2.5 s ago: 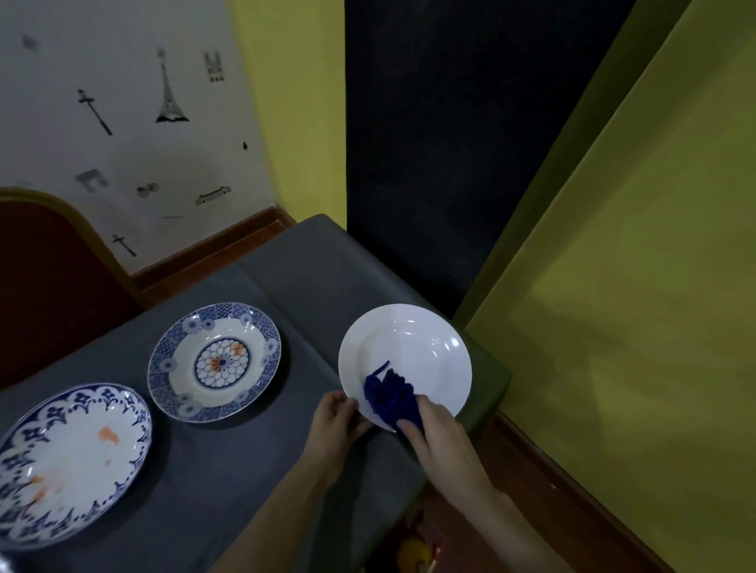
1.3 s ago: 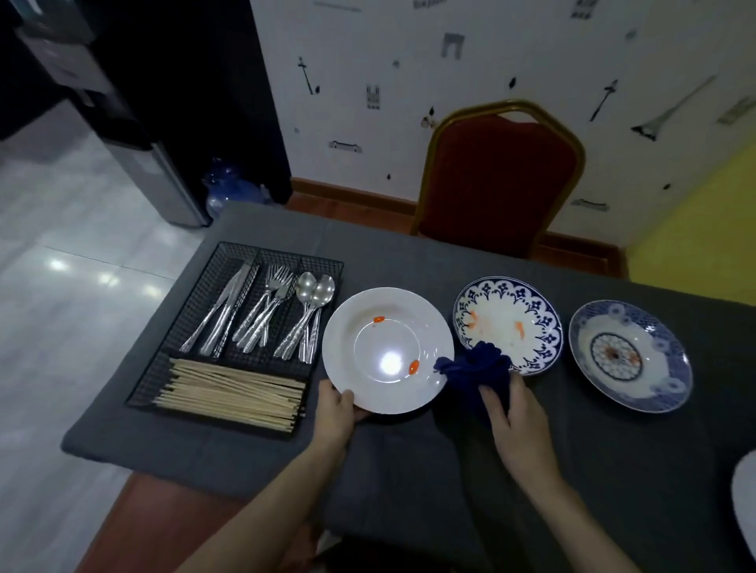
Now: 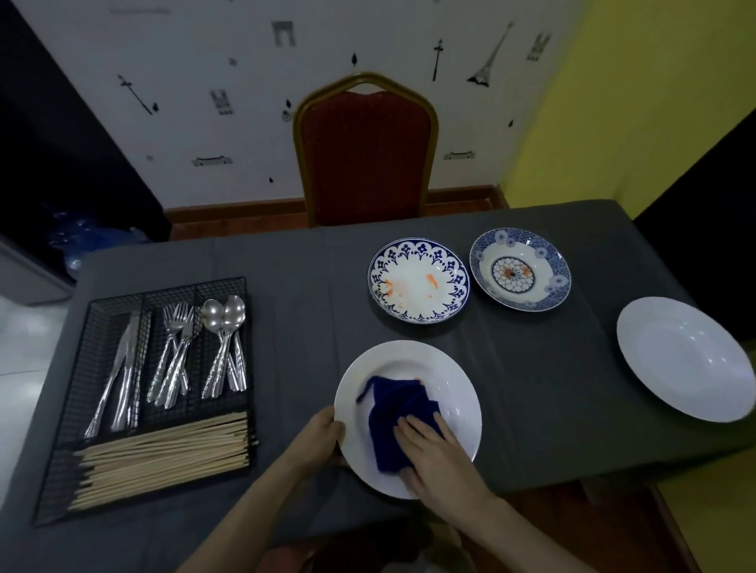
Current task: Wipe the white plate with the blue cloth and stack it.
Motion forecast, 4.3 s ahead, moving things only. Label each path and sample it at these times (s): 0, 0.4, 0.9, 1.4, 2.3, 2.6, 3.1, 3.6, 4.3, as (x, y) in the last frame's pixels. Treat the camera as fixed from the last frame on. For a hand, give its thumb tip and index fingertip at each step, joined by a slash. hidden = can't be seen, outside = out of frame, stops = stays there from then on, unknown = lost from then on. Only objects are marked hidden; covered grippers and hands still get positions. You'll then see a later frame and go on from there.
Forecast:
blue cloth: (399, 419) (401, 371) (420, 424) (396, 375) (368, 359) (403, 382) (358, 394) (392, 361) (554, 391)
white plate: (408, 418) (410, 417) (411, 416) (412, 411) (388, 392) (387, 392) (395, 399) (392, 395) (521, 373)
left hand: (337, 430)/(355, 422) (341, 424)/(351, 420) (340, 427)/(353, 423) (343, 428)/(354, 422) (319, 416)/(328, 412) (319, 417)/(331, 408) (325, 418)/(335, 410) (325, 413)/(333, 405) (480, 362)/(487, 364)
right hand: (406, 476)/(398, 442) (425, 413)/(410, 379) (436, 479)/(424, 449) (417, 407)/(400, 380) (385, 381)/(366, 354) (420, 409)/(404, 384) (373, 427)/(354, 398) (417, 404)/(403, 380) (567, 418)/(557, 409)

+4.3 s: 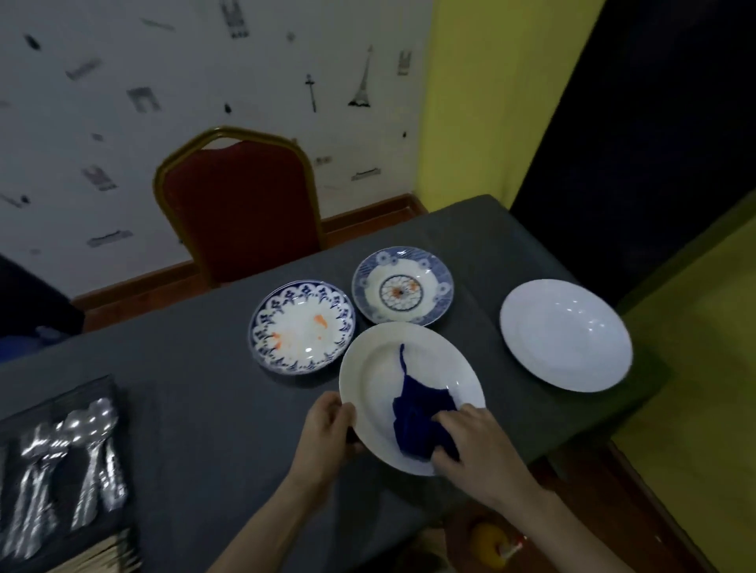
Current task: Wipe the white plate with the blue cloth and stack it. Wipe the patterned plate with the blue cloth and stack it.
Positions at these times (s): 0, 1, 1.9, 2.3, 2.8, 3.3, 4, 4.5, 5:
blue cloth: (423, 418) (583, 343) (391, 319) (365, 350) (335, 396) (284, 437) (314, 436) (318, 390) (282, 420)
white plate: (411, 398) (559, 341) (566, 335) stops
white plate with navy patterned rim: (301, 327) (301, 327) (303, 327) (304, 358) (305, 428) (308, 425) stops
left hand: (350, 407)/(360, 406) (522, 342)/(524, 350) (279, 371)/(283, 385) (270, 401)/(271, 398) (251, 457)/(255, 454) (246, 454)/(255, 461) (251, 443)/(259, 448) (252, 447)/(259, 450) (251, 449)/(258, 426)
right hand: (434, 446)/(431, 435) (594, 352)/(583, 337) (401, 327)/(390, 308) (373, 360)/(368, 339) (346, 453)/(336, 419) (307, 500)/(289, 461) (348, 472)/(318, 460) (324, 421)/(313, 389) (298, 465)/(279, 426)

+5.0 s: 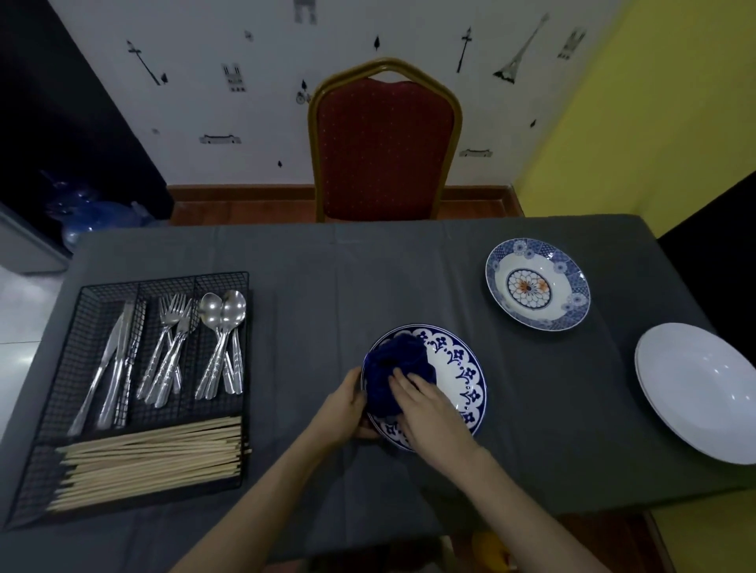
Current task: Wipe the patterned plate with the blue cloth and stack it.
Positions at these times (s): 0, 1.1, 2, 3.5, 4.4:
blue cloth: (397, 371) (446, 365) (439, 397) (407, 350) (400, 363)
left hand: (368, 387)/(375, 368) (375, 384)/(372, 371) (377, 386)/(373, 369) (377, 409)/(379, 371) (378, 399)/(380, 369)
right hand: (404, 418)/(393, 376) (446, 398)/(442, 363) (451, 428)/(434, 398) (427, 377)/(405, 342) (413, 406)/(400, 361)

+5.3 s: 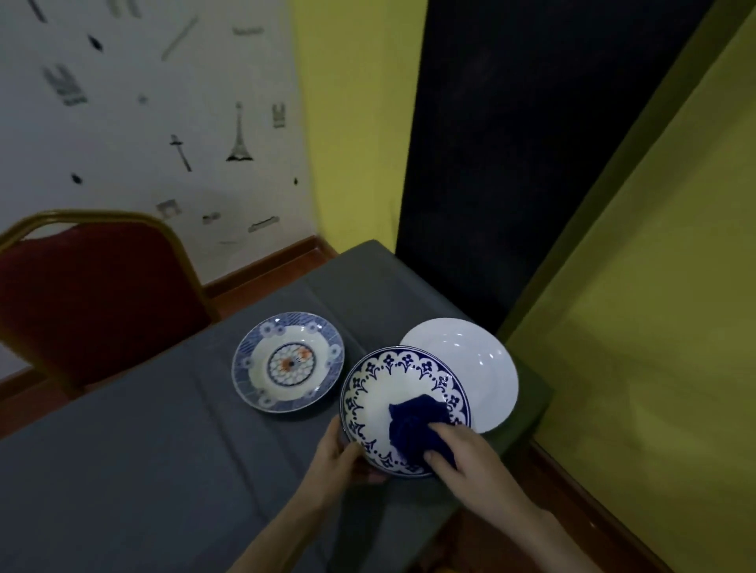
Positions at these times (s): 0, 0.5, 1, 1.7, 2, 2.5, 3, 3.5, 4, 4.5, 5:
blue cloth: (421, 429) (476, 389) (461, 382) (387, 372) (355, 390) (209, 495) (208, 522) outside outside outside outside
white plate with navy patterned rim: (405, 411) (446, 379) (451, 373) stops
blue plate with flower center: (288, 362) (288, 362) (288, 362) (288, 361) (279, 388) (181, 564) outside outside outside stops
left hand: (369, 437)/(360, 405) (424, 393)/(415, 373) (418, 392)/(409, 362) (265, 396)/(265, 404) (248, 432)/(242, 426) outside outside outside outside outside outside
right hand: (423, 447)/(417, 421) (481, 400)/(479, 380) (466, 391)/(463, 372) (393, 386)/(387, 364) (365, 398)/(359, 379) (222, 513)/(215, 488) outside/(211, 549) outside outside outside outside

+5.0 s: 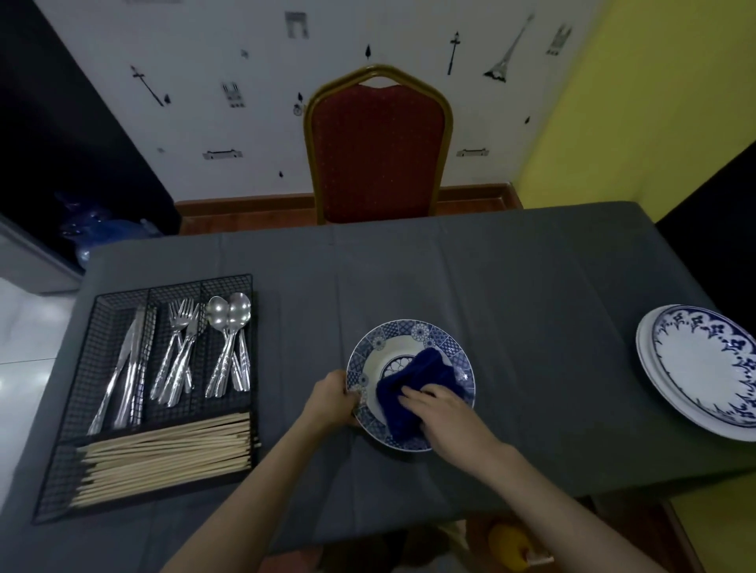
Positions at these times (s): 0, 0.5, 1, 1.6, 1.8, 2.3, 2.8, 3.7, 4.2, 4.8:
blue cloth: (415, 391) (439, 366) (389, 374) (418, 400) (395, 378) (438, 375) (391, 380) (399, 393) (448, 355) (589, 379)
blue plate with flower center: (411, 385) (411, 385) (411, 385) (411, 386) (412, 385) (411, 385) (414, 387) (414, 387) (419, 379) (627, 403)
left hand: (357, 393)/(359, 391) (358, 393)/(361, 387) (356, 395)/(364, 388) (359, 393)/(365, 391) (360, 391)/(363, 393) (358, 391)/(362, 386) (359, 385)/(361, 382) (364, 388)/(366, 381) (366, 375)/(370, 368) (567, 361)/(575, 365)
right hand: (424, 415)/(397, 387) (445, 404)/(426, 369) (401, 404)/(375, 372) (427, 417)/(398, 395) (408, 408)/(386, 382) (453, 415)/(430, 385) (404, 424)/(380, 389) (414, 425)/(389, 401) (451, 382)/(436, 351) (584, 410)/(585, 374)

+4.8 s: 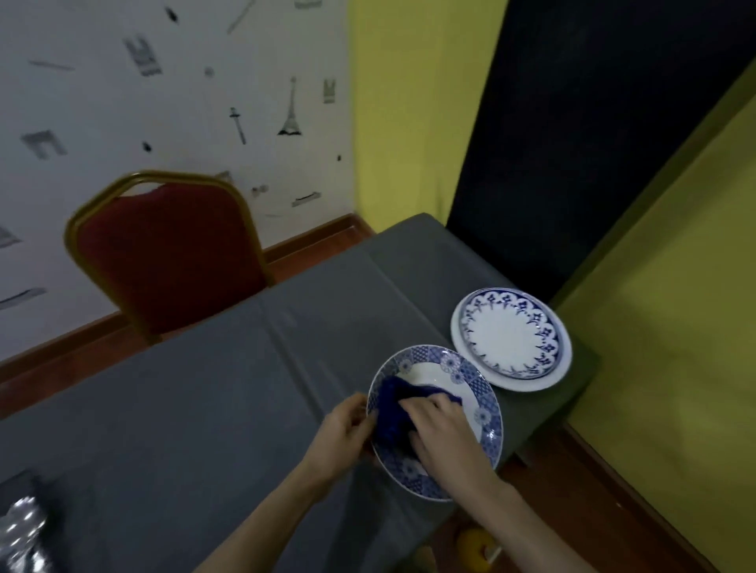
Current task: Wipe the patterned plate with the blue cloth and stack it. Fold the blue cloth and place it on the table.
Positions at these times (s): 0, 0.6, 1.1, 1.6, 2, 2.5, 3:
blue cloth: (404, 412) (548, 358) (526, 348) (523, 345) (472, 350) (260, 476) (222, 497)
blue plate with flower center: (435, 422) (522, 362) (514, 336) stops
left hand: (374, 410)/(384, 408) (483, 367)/(482, 365) (479, 346)/(483, 344) (468, 342)/(461, 352) (427, 361)/(437, 379) (248, 456)/(265, 451) (212, 498)/(190, 489)
right hand: (410, 444)/(399, 409) (548, 373)/(533, 349) (534, 358)/(528, 332) (532, 348)/(528, 324) (480, 356)/(476, 330) (277, 471)/(243, 454) (272, 501)/(230, 477)

